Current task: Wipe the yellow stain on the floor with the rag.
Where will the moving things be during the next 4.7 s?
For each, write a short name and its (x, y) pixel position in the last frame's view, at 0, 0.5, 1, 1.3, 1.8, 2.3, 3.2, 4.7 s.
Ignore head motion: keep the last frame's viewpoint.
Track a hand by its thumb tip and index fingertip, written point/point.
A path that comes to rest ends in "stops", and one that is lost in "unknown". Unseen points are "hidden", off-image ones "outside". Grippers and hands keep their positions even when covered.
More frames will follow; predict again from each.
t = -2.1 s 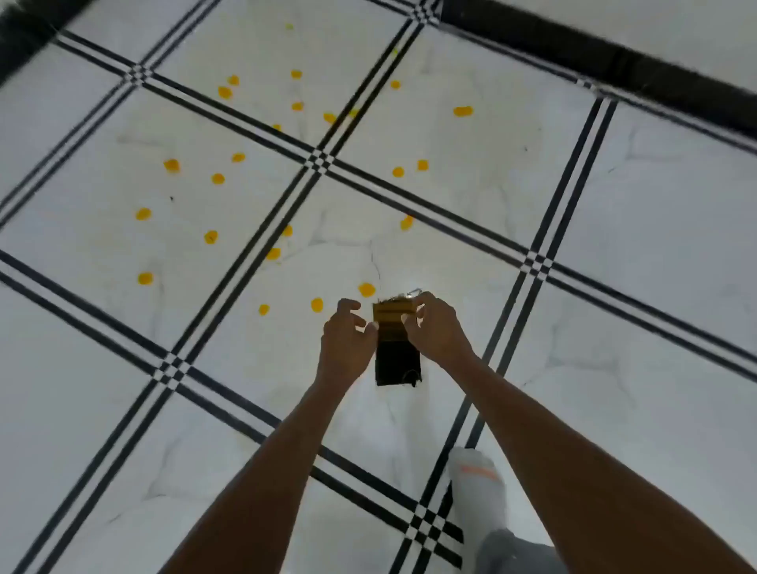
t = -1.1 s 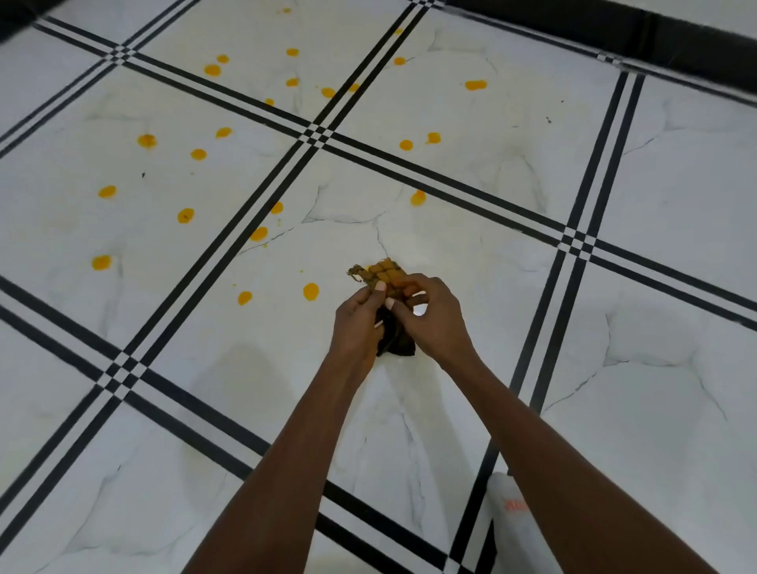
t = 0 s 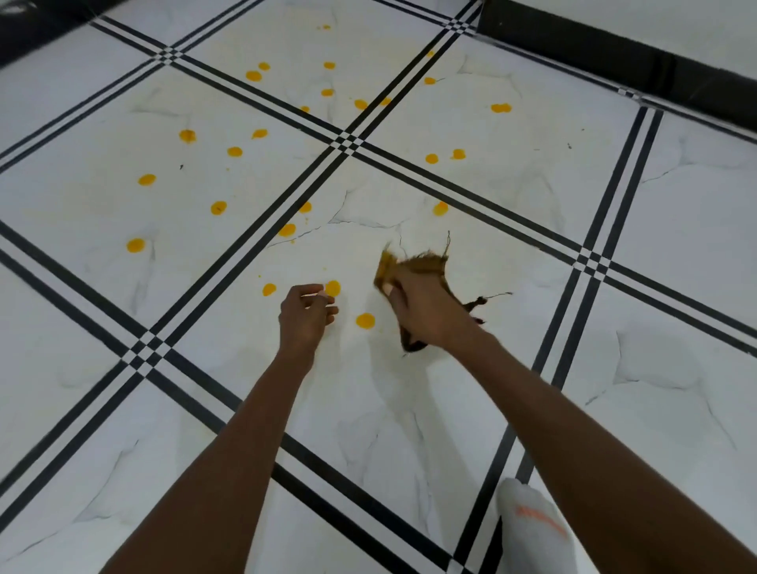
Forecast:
yellow and dark plaid rag: (423, 296) (403, 318) (331, 288) (341, 205) (287, 226) (294, 268) (311, 281) (369, 236)
left hand: (321, 295)/(321, 290) (266, 331)/(264, 323) (245, 304)/(227, 282) (243, 303)/(226, 279) (239, 306)/(223, 280) (241, 303)/(224, 281) (244, 303)/(230, 275) (323, 245)/(318, 220)
right hand: (394, 283)/(397, 290) (370, 324)/(377, 290) (309, 306)/(300, 275) (312, 208)/(323, 187) (259, 237)/(259, 217) (268, 280)/(262, 253) (285, 298)/(277, 268) (343, 246)/(336, 219)

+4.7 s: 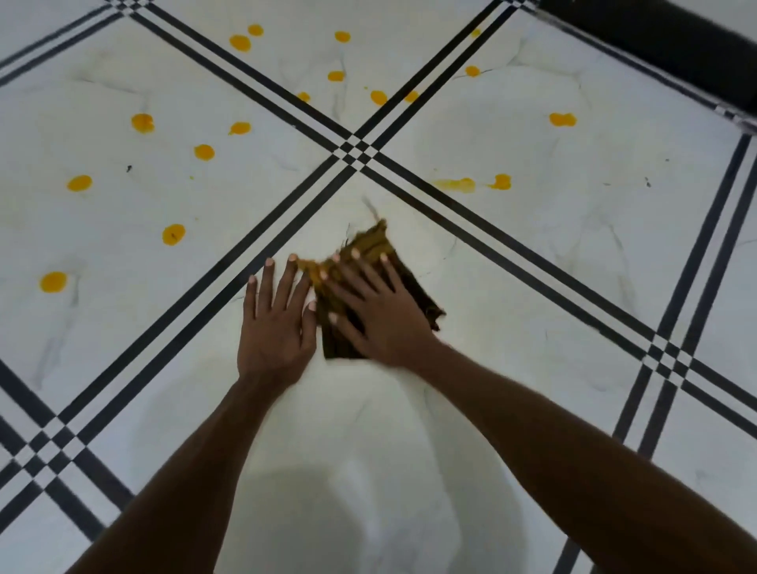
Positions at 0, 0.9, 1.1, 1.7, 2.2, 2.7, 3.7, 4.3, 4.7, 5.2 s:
yellow and dark plaid rag: (373, 298) (411, 308) (423, 301) (499, 189) (489, 250) (505, 175) (471, 170) (541, 148) (537, 188) (589, 114)
left hand: (309, 305)/(305, 267) (401, 269)/(388, 269) (415, 247)/(428, 241) (449, 192)/(459, 189) (403, 231)/(399, 207) (407, 211)/(400, 179) (382, 180)/(374, 160) (388, 172)/(384, 144) (420, 155)/(415, 134) (463, 156)/(469, 127)
right hand: (336, 312)/(330, 269) (435, 281)/(419, 255) (430, 277)/(436, 212) (541, 212)/(534, 206) (468, 240)/(482, 211) (483, 165)/(499, 143) (447, 174)/(446, 143) (519, 136)/(534, 116) (526, 195)/(534, 163) (572, 96)/(601, 93)

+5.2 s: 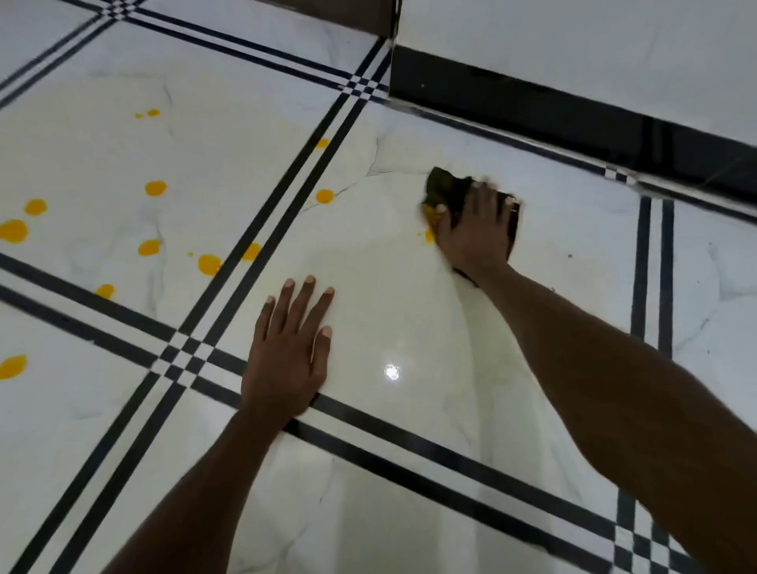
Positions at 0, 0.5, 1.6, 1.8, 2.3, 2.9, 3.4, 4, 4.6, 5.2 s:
yellow and dark plaid rag: (471, 219) (436, 196) (361, 172) (329, 153) (299, 157) (286, 190) (294, 191) (313, 197) (327, 244) (319, 291)
left hand: (323, 329)/(325, 286) (324, 327)/(320, 285) (326, 327)/(311, 283) (325, 325)/(311, 284) (325, 325)/(309, 283) (327, 326)/(309, 284) (324, 325)/(308, 284) (324, 327)/(307, 283) (321, 327)/(307, 290) (242, 362)/(223, 332)
right hand: (444, 208)/(478, 190) (404, 185)/(421, 168) (343, 174)/(347, 148) (307, 158)/(309, 134) (280, 168)/(272, 147) (285, 200)/(266, 181) (298, 196)/(282, 173) (293, 212)/(286, 185) (321, 262)/(307, 234) (296, 308)/(289, 276)

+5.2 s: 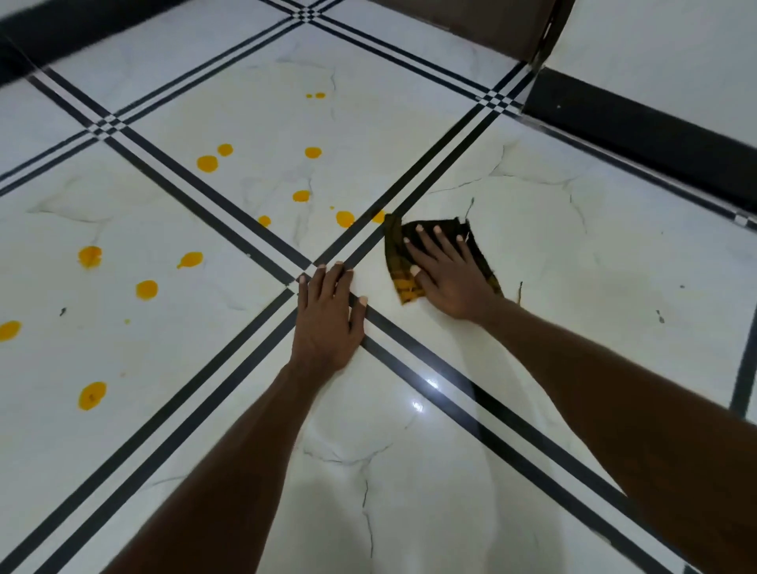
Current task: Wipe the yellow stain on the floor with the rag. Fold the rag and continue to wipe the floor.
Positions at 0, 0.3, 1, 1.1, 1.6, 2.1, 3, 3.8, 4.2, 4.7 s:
yellow and dark plaid rag: (435, 258) (432, 277) (479, 212) (481, 210) (467, 236) (460, 279) (448, 276) (443, 254) (439, 269) (429, 232)
left hand: (361, 299)/(347, 273) (408, 271)/(388, 277) (466, 181)/(468, 175) (464, 165)/(468, 158) (424, 182)/(411, 170) (475, 270)/(459, 267) (512, 105)/(510, 121) (376, 219)/(406, 266) (395, 198)/(400, 222) (414, 175)/(401, 153)
right hand: (416, 265)/(409, 242) (459, 267)/(454, 253) (519, 242)/(472, 270) (520, 239)/(474, 250) (524, 229)/(507, 219) (497, 244)/(473, 236) (447, 259)/(452, 222) (500, 200)/(449, 207) (494, 216)/(480, 235) (479, 248)/(479, 209)

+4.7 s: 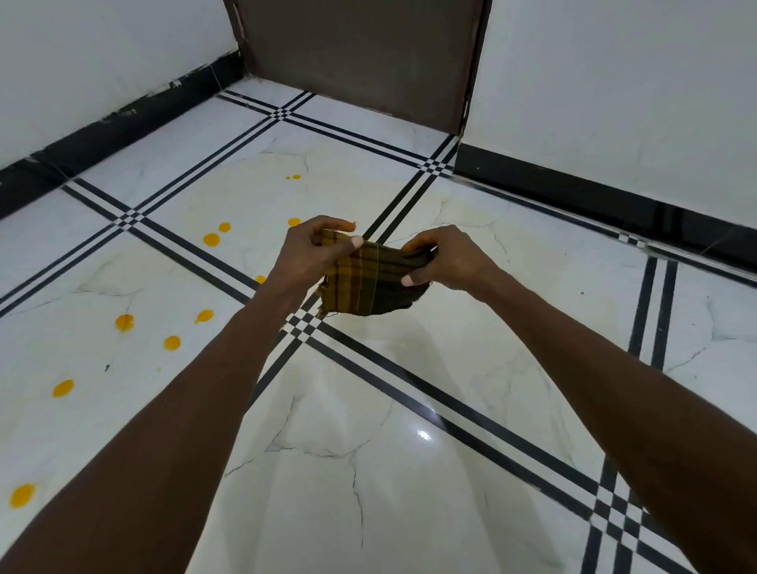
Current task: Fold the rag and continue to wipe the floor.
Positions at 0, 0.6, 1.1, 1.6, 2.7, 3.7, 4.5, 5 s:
yellow and dark plaid rag: (373, 277) (373, 273) (341, 280) hidden outside (122, 440) (21, 473) (72, 398)
left hand: (357, 244)/(349, 229) (348, 255)/(346, 255) (295, 203)/(314, 227) unknown
right hand: (406, 284)/(405, 258) (406, 248)/(412, 253) (381, 235)/(371, 245) unknown

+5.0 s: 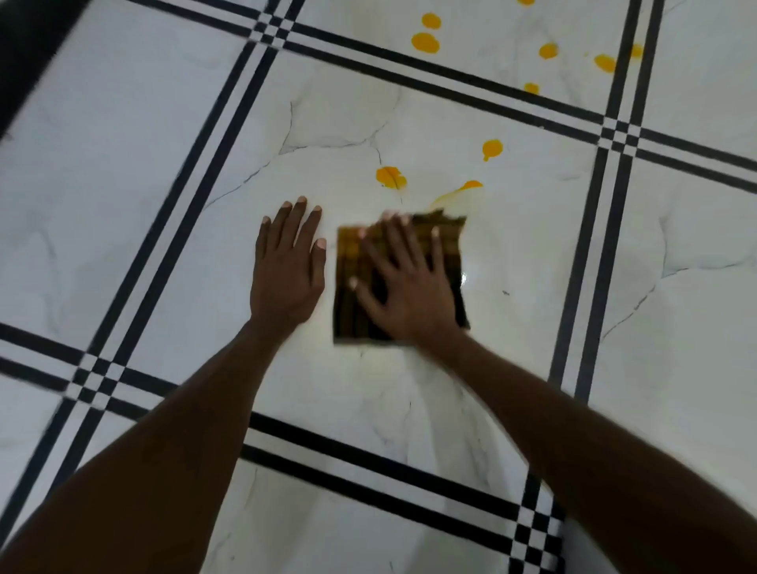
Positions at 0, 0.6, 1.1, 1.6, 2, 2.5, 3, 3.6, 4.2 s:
yellow and dark plaid rag: (400, 279) (480, 192) (434, 165) (455, 158) (463, 212) (429, 253) (458, 314) (427, 213) (434, 218)
left hand: (315, 239)/(313, 206) (317, 240)/(308, 204) (300, 241)/(277, 205) (308, 239)/(277, 206) (310, 238)/(278, 204) (310, 238)/(279, 204) (292, 240)/(280, 207) (316, 225)/(288, 213) (439, 161)/(432, 161)
right hand: (357, 275)/(368, 231) (443, 174)/(464, 140) (388, 152)/(403, 122) (417, 145)/(432, 111) (427, 223)/(418, 182) (396, 271)/(381, 230) (409, 313)/(427, 267) (410, 204)/(412, 176) (459, 194)/(461, 189)

